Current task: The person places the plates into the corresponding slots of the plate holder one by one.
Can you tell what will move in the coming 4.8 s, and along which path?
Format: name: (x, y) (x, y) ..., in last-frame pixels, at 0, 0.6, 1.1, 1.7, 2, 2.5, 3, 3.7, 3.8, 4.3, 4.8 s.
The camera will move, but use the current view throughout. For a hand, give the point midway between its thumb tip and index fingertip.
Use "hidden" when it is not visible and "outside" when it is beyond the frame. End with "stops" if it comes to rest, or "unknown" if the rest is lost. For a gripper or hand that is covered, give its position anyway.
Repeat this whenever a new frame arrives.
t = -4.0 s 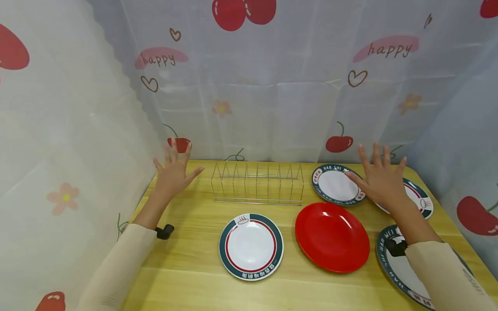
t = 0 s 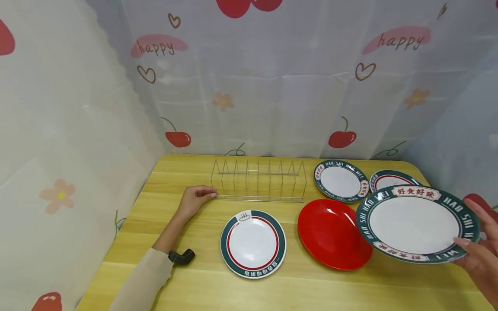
large white plate with lettered teal rim: (416, 225) (373, 207) (337, 191) (305, 173) (289, 166) (262, 164) (246, 159) (233, 163) (232, 164) (231, 167) (231, 168)
right hand: (459, 219) (413, 197) (374, 176) (334, 154) (313, 145) (280, 142) (258, 137) (235, 141) (232, 141) (227, 145) (227, 148)

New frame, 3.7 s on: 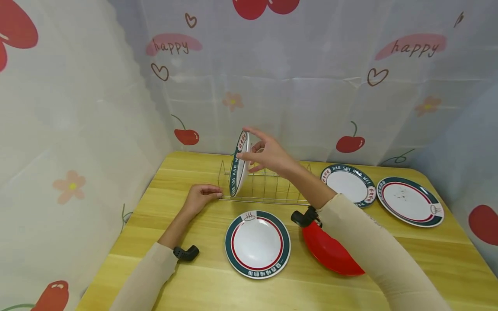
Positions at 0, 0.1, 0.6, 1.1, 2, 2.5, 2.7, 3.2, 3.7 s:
right hand: (243, 142) (240, 142) (234, 146) (235, 149) (277, 154) (335, 159) (361, 158) (410, 161) (430, 172)

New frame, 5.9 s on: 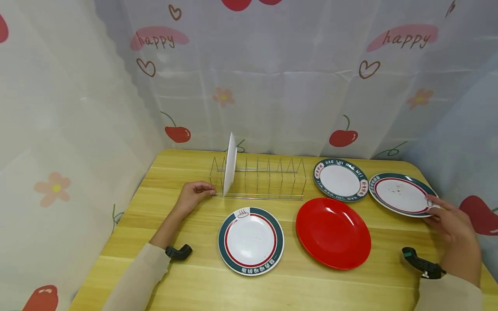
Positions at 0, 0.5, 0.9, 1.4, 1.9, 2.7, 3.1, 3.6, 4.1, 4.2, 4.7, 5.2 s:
white plate with teal rim and red ring: (402, 195) (403, 192) (415, 184) (418, 172) (403, 163) (372, 159) (346, 162) (313, 161) (281, 159) (277, 159) (258, 158) (247, 161)
right hand: (427, 197) (433, 190) (450, 183) (458, 170) (442, 160) (411, 150) (382, 151) (341, 145) (300, 140) (292, 140) (269, 139) (253, 143)

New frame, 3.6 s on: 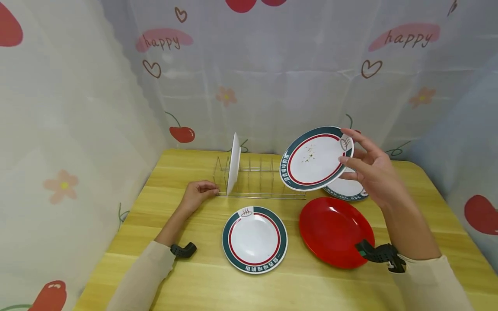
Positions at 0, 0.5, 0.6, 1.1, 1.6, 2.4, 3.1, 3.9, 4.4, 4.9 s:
white plate with teal rim and red ring: (316, 159) (285, 158) (280, 158) (262, 157) (251, 160) (245, 168) stops
right hand: (344, 144) (303, 139) (296, 139) (272, 138) (257, 142) (246, 151) (247, 152) (307, 159) (355, 187) (376, 207)

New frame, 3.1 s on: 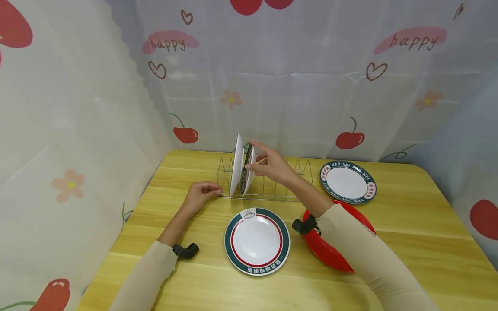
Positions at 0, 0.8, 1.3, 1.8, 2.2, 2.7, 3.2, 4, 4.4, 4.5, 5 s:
red plate: (334, 241) (334, 241) (334, 241) (334, 241) (334, 241) (343, 236) (343, 236) (344, 223) (344, 210) (343, 207) (332, 196)
right hand: (250, 154) (311, 161) (359, 190) (380, 211) (376, 225) (370, 230) (367, 230) (369, 215) (370, 204) (370, 201) (361, 186)

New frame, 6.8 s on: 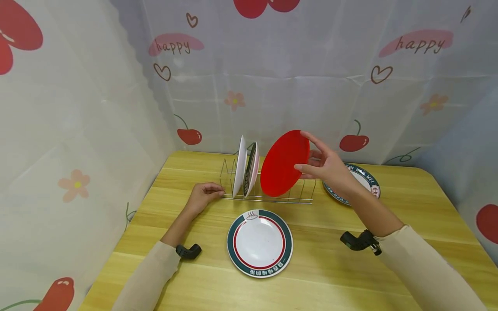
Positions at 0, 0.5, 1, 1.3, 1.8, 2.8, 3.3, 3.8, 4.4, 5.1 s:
red plate: (284, 163) (274, 163) (269, 160) (267, 160) (264, 164) (263, 167) stops
right hand: (302, 149) (287, 151) (278, 149) (272, 150) (265, 154) (263, 160) (274, 162) (311, 158) (351, 157) (382, 162)

